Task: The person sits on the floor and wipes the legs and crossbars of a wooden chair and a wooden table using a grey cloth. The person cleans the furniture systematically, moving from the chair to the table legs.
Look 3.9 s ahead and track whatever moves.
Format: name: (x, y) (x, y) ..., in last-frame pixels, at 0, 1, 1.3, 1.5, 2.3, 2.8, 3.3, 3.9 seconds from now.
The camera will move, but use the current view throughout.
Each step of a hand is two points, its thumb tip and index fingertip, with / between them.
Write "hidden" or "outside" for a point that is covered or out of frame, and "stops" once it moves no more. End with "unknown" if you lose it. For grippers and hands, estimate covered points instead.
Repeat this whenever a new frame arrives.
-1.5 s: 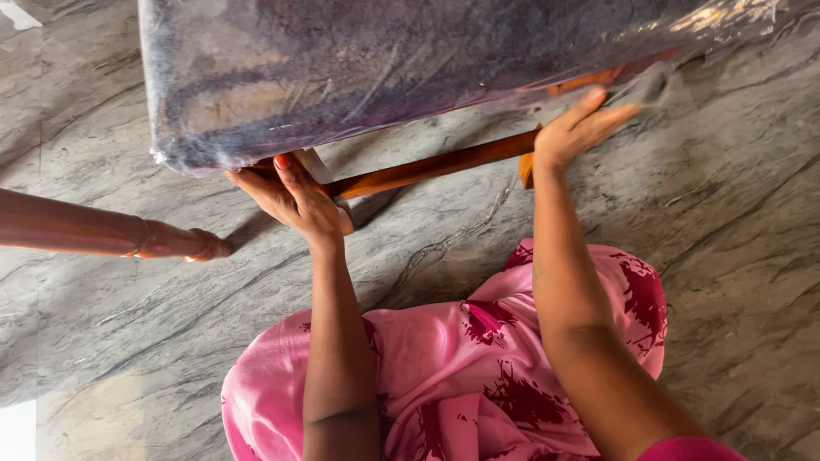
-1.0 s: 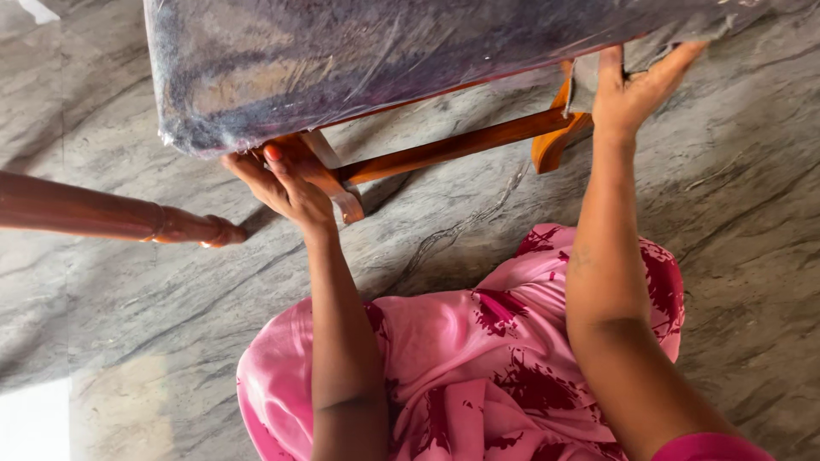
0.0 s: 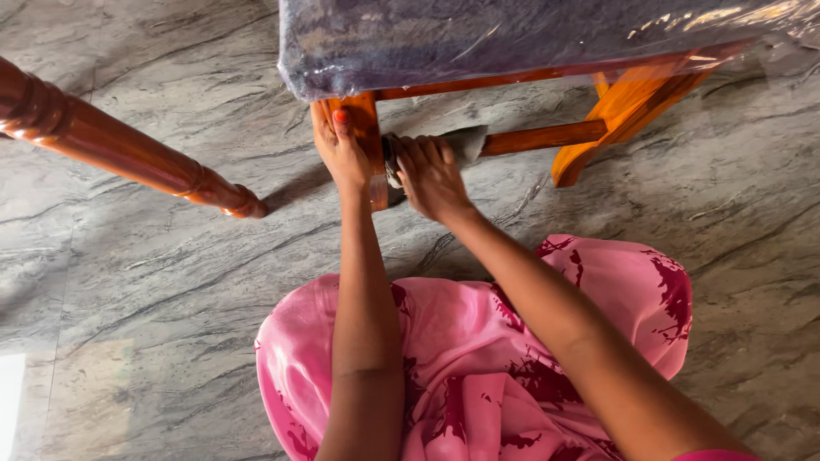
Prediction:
grey cloth: (442, 150) (440, 153) (569, 132) (574, 129) (548, 118) (525, 125) (411, 215) (420, 284)
left hand: (339, 112)/(332, 85) (320, 136)/(326, 142) (330, 129)/(331, 109) (335, 120)/(326, 91) (313, 103)/(299, 79) (332, 122)/(313, 105) (377, 186)/(383, 180) (353, 232)/(338, 239)
right hand: (404, 166)/(401, 141) (416, 164)/(406, 147) (540, 152)/(544, 125) (545, 158)/(545, 130) (532, 129)/(525, 114) (521, 157)/(526, 123) (452, 195)/(425, 212) (471, 264)/(447, 248)

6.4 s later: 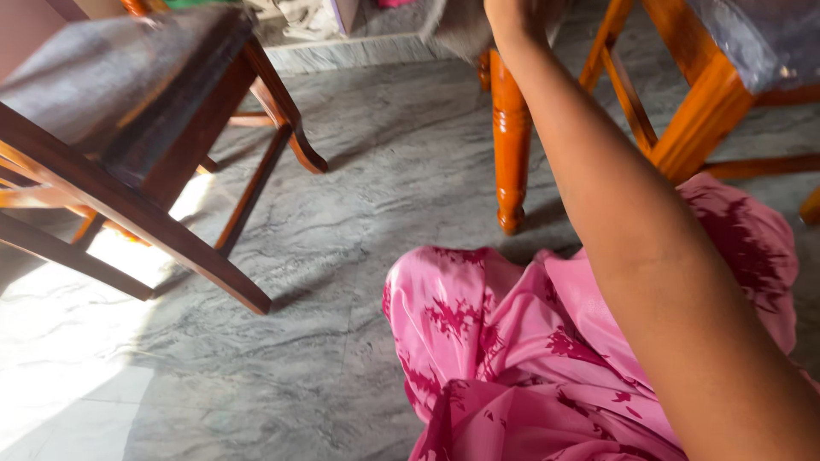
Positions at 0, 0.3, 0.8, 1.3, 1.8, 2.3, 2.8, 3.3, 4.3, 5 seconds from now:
grey cloth: hidden hidden hidden (447, 38) (438, 40) (432, 56) outside (315, 12) (400, 11) outside

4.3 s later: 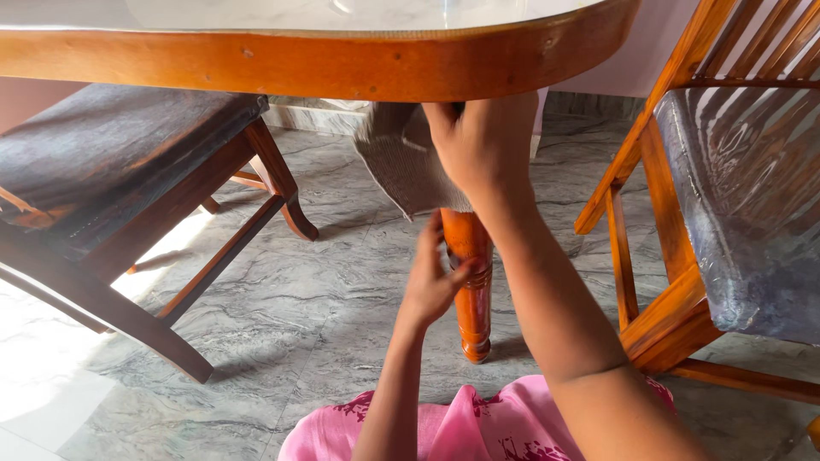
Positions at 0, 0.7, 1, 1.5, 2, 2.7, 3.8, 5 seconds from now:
grey cloth: (416, 160) (427, 154) (424, 161) (441, 198) (453, 315) (444, 319) (445, 245) (456, 336)
left hand: (475, 262)/(436, 209) (422, 167)/(388, 130) (366, 85)/(352, 58) (410, 208)/(373, 162) (433, 325)/(439, 299) (428, 328)/(446, 305) (407, 237)/(424, 218) (430, 302)/(431, 296)
right hand: (422, 86)/(450, 81) (444, 117)/(479, 78) (403, 52)/(413, 54) (420, 197)/(476, 138) (439, 324)/(447, 294) (430, 323)/(458, 285) (432, 250)/(460, 210) (439, 328)/(458, 306)

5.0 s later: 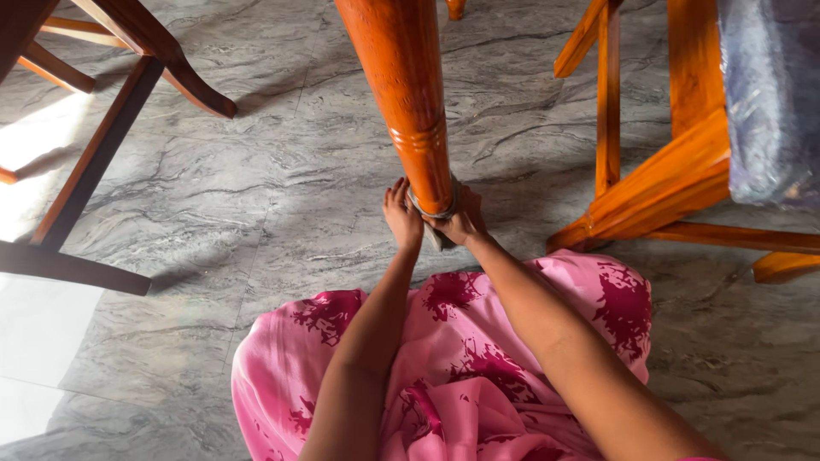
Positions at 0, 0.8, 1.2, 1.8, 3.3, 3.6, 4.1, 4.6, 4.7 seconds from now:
grey cloth: (438, 223) (416, 208) (433, 193) (444, 169) (455, 214) (449, 220) (464, 204) (464, 204) (462, 197)
left hand: (407, 189)/(407, 181) (384, 187)/(365, 172) (402, 191)/(377, 168) (427, 183)/(401, 130) (447, 216)/(457, 197) (445, 216)/(443, 195) (439, 209)/(422, 161) (380, 152)/(410, 88) (392, 151)/(414, 93)
right hand: (419, 217)/(439, 190) (409, 229)/(441, 186) (468, 180)/(463, 167) (432, 186)/(472, 147) (477, 215)/(476, 183) (472, 196)/(459, 193) (477, 192)/(469, 182) (439, 208)/(487, 155) (428, 202)/(485, 155)

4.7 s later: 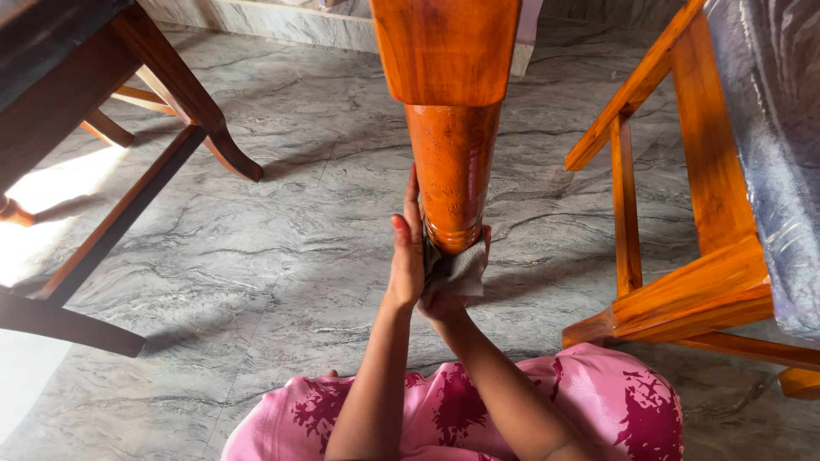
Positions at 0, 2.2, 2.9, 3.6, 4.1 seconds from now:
grey cloth: (456, 269) (398, 45) (464, 48) outside (458, 21)
left hand: (390, 223)/(414, 171) (437, 240)/(459, 206) (433, 229)/(456, 206) (442, 230)/(459, 203) (442, 230)/(466, 214)
right hand: (422, 272)/(479, 230) outside (362, 81)/outside outside (398, 65)/(437, 14)

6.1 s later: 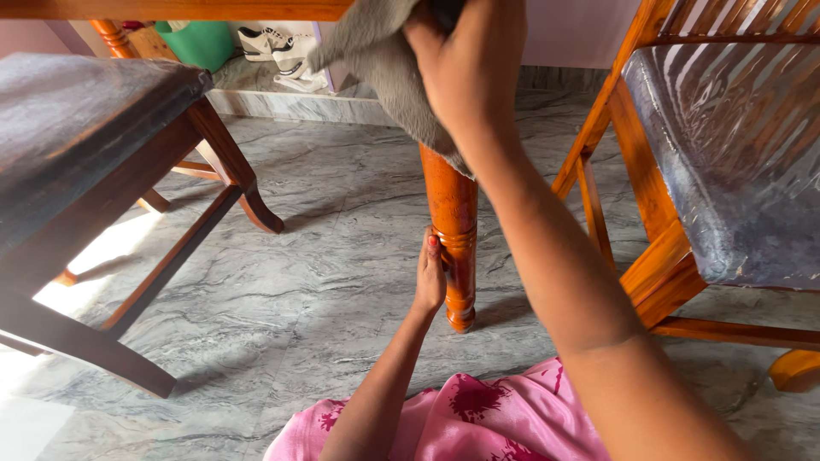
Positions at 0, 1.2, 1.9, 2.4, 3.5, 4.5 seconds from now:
grey cloth: hidden (447, 242) (450, 171) (451, 244) (451, 286) (466, 231)
left hand: (431, 238)/(452, 229) (442, 257)/(437, 235) (416, 256)/(430, 220) (397, 237)/(402, 196) (447, 256)/(416, 223) (428, 246)/(416, 213)

